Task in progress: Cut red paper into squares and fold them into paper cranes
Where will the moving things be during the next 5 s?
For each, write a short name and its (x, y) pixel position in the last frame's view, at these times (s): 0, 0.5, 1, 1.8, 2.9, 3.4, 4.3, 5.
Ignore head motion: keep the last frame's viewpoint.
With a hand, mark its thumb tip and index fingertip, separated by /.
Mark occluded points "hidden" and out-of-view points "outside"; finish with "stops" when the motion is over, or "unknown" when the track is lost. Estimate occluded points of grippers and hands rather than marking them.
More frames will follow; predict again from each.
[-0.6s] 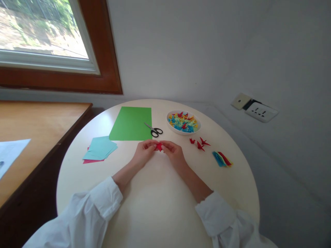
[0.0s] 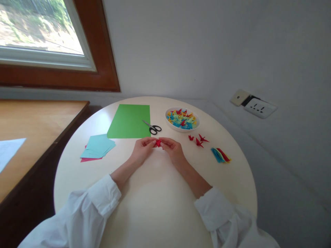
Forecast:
left hand: (158, 142)/(158, 141) (158, 142)/(158, 143) (158, 144)/(157, 140) (158, 142)/(159, 140) (161, 144)/(160, 140) (159, 144)/(159, 142) (161, 142)/(160, 145) (163, 144)/(162, 154)
right hand: (160, 144)/(159, 139) (159, 145)/(159, 143) (159, 144)/(162, 144) (160, 144)/(158, 140) (160, 144)/(159, 139) (159, 146)/(158, 141) (159, 145)/(159, 143) (160, 141)/(165, 152)

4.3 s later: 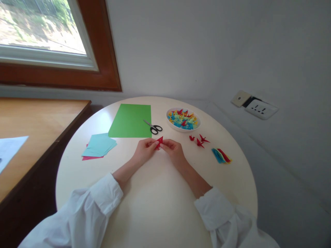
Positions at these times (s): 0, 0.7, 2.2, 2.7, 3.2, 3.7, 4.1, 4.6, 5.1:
left hand: (162, 142)/(161, 145) (164, 143)/(163, 154) (165, 145)/(161, 152) (161, 142)/(157, 147) (162, 145)/(160, 137) (160, 144)/(160, 143) (160, 144)/(160, 144) stops
right hand: (160, 144)/(160, 143) (162, 141)/(166, 152) (164, 140)/(165, 150) (163, 141)/(164, 149) (164, 140)/(166, 150) (164, 143)/(166, 141) (161, 146)/(162, 144) stops

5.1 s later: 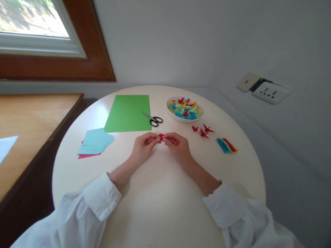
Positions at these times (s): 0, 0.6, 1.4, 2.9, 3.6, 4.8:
left hand: (162, 139)/(161, 139) (162, 139)/(161, 139) (161, 139)/(159, 140) (162, 138)/(157, 136) (163, 139)/(160, 139) (164, 142)/(161, 149)
right hand: (163, 139)/(163, 138) (163, 139)/(163, 140) (162, 141)/(163, 140) (162, 140)/(165, 139) (162, 140)/(165, 139) (162, 139)/(165, 152)

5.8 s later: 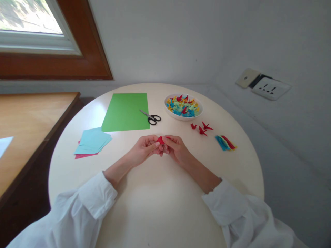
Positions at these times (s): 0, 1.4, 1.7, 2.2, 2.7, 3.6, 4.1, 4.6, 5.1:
partly folded red origami paper: (161, 141) (158, 137) (156, 136) (155, 137) (157, 141) (156, 141) (158, 139) stops
left hand: (163, 143)/(161, 148) (160, 138)/(160, 140) (158, 136)/(158, 140) (158, 135)/(157, 138) (159, 138)/(160, 132) (161, 140)/(156, 137) (162, 139)/(157, 139) stops
right hand: (162, 137)/(167, 150) (161, 135)/(164, 146) (156, 140)/(158, 148) (154, 146)/(155, 148) (158, 143)/(157, 137) (157, 142)/(159, 142) (159, 138)/(160, 139) stops

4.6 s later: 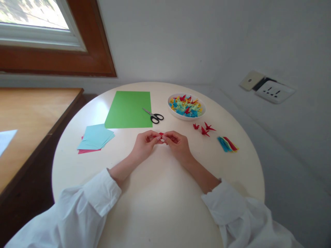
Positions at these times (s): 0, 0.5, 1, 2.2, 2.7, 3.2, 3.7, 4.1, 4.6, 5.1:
left hand: (166, 137)/(162, 138) (167, 137)/(161, 139) (166, 136)/(159, 138) (164, 137)/(158, 134) (164, 136)/(159, 144) (168, 137)/(161, 146) (167, 137)/(160, 146) (164, 134)/(160, 139) (162, 134)/(159, 135) (164, 135)/(160, 135)
right hand: (163, 137)/(162, 137) (163, 137)/(162, 138) (162, 136)/(163, 138) (163, 138)/(168, 133) (162, 136)/(167, 133) (163, 134)/(167, 147) (164, 133)/(167, 146) (163, 133)/(163, 140) (163, 134)/(164, 136) (162, 137)/(163, 135)

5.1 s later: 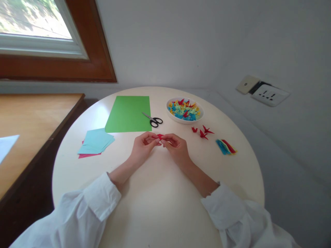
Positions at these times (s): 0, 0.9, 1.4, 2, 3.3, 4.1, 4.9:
partly folded red origami paper: (160, 137) (160, 137) (159, 138) (158, 138) (158, 142) (161, 144) (158, 138)
left hand: (163, 139)/(159, 138) (162, 139)/(159, 140) (161, 140)/(158, 141) (162, 140)/(156, 139) (163, 142)/(161, 150) (163, 141)/(158, 150) (157, 136)/(156, 141)
right hand: (161, 141)/(162, 138) (162, 140)/(162, 139) (161, 140)/(162, 140) (161, 140)/(162, 141) (160, 141)/(161, 134) (163, 140)/(162, 134) (189, 100)/(183, 99)

